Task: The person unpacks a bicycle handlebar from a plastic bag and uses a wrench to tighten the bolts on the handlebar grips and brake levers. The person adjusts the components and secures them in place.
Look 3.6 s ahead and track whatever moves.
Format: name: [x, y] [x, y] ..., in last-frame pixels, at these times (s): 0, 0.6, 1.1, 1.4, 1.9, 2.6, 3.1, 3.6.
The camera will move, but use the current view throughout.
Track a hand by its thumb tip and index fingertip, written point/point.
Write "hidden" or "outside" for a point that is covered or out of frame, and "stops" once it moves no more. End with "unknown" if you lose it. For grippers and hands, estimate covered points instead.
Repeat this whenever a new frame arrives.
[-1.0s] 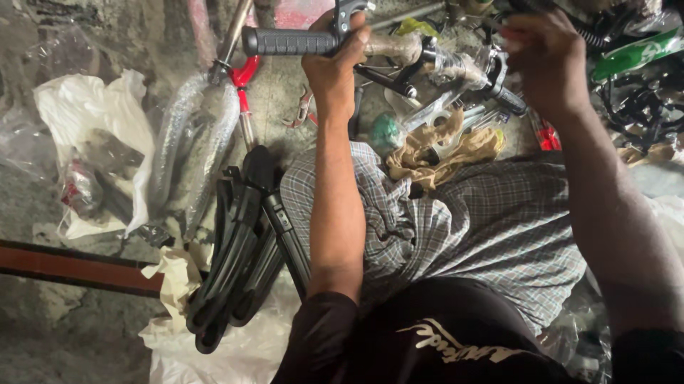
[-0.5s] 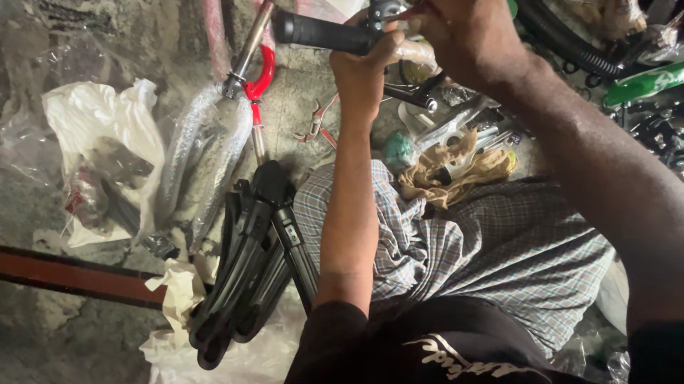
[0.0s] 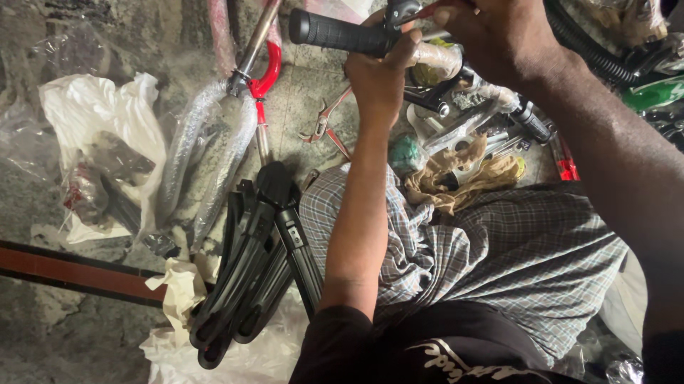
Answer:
bicycle handlebar with black grips and brake levers: [440, 61] [447, 64] [440, 70] [439, 72] [444, 75] [440, 78] [437, 86] [409, 81]
red three-way wrench: [434, 9] [440, 8] [439, 36] [430, 41] [433, 47] [417, 46] [413, 53] [410, 60]
left hand: [417, 35]/[401, 15] [413, 39]/[394, 37] [403, 49]/[396, 54] [403, 52]/[399, 49] [405, 53]/[400, 55] [400, 53]/[392, 46] [394, 56]/[378, 46] [389, 51]/[382, 50]
right hand: [444, 17]/[439, 20] [441, 22]/[449, 37] [441, 46]/[469, 40] [437, 52]/[450, 50] [448, 54]/[479, 43] [454, 60]/[434, 31] [385, 62]/[388, 33] [400, 20]/[403, 1]

